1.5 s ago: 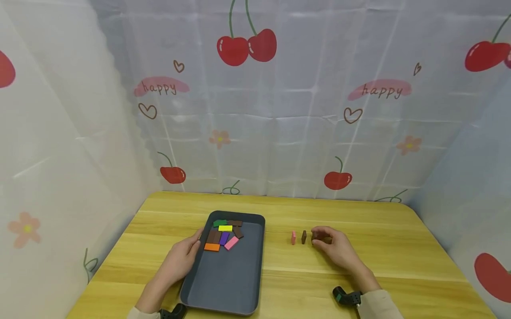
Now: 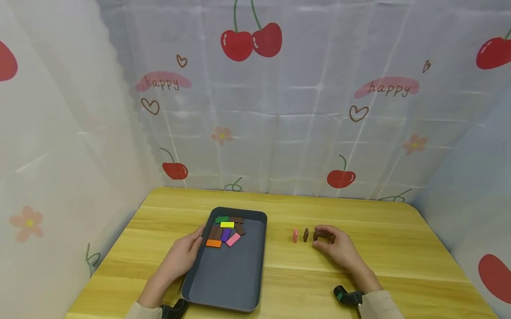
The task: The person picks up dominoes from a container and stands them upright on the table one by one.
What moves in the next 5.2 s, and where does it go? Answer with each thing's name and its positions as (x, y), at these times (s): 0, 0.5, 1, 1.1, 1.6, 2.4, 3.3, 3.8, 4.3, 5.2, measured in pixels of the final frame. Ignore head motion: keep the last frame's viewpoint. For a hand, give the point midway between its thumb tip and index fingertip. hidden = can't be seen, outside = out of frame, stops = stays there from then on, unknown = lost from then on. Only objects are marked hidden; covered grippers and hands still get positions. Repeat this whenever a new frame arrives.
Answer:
right hand: (316, 235) (321, 225) (299, 222) (293, 222) (270, 223) (245, 222) (232, 230) (232, 239) (230, 246) (229, 247)

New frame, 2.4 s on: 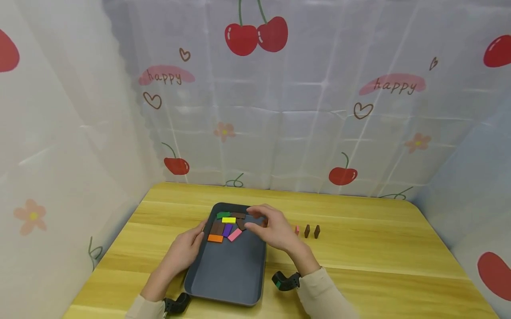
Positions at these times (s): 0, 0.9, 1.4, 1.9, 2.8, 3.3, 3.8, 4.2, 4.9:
pink domino: (235, 234) (235, 234) (235, 236) (233, 240) (231, 242) (232, 239) (235, 236) (238, 233) (254, 233)
right hand: (247, 219) (234, 227) (234, 235) (232, 242) (231, 243) (232, 241) (235, 238) (240, 236) (253, 235)

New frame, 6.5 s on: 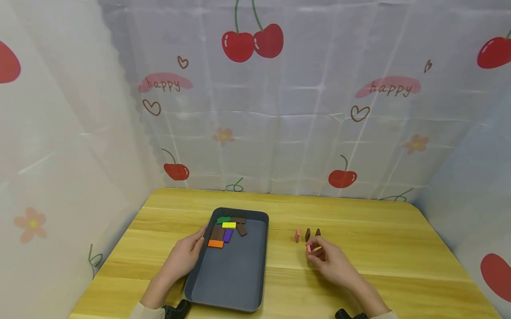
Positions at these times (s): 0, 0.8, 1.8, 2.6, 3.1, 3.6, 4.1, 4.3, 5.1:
pink domino: (309, 249) (330, 239) stops
right hand: (308, 252) (329, 242) (330, 236) (330, 237) (334, 232) (327, 225) (296, 225) (286, 225) (253, 222)

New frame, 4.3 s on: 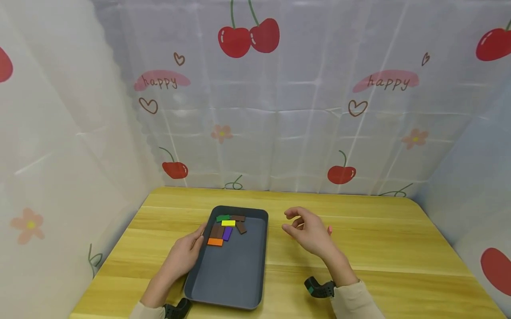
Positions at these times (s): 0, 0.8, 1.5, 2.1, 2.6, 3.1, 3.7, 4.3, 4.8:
brown domino: (241, 228) (241, 228) (241, 228) (239, 225) (238, 225) (238, 225) (239, 221) (247, 219) (258, 220)
right hand: (285, 221) (252, 220) (237, 222) (238, 226) (239, 227) (239, 226) (239, 222) (244, 220) (255, 220)

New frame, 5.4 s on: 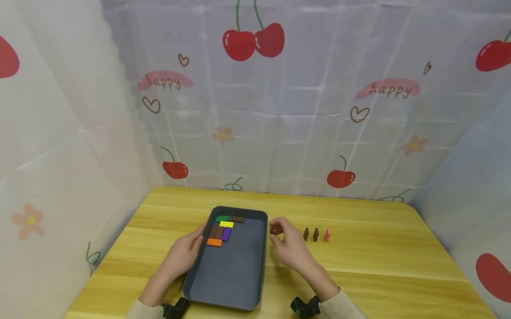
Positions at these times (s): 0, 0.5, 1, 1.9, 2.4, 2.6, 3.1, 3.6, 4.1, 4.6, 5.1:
brown domino: (275, 229) (301, 239) (325, 243) (340, 236) stops
right hand: (272, 231) (296, 240) (321, 242) (342, 235) (341, 235) (341, 235) (341, 235) (345, 232) (326, 227) (293, 230) (266, 227)

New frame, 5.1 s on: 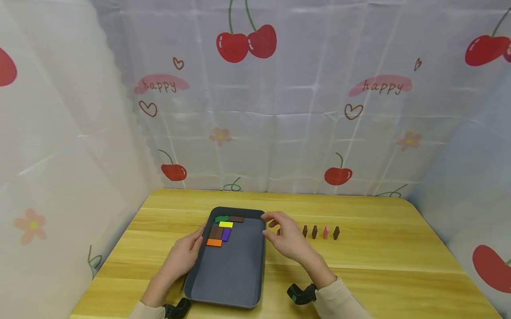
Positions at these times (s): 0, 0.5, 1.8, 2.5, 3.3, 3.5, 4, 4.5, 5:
right hand: (264, 225) (242, 221) (225, 236) (226, 242) (227, 244) (227, 244) (227, 244) (227, 242) (233, 238)

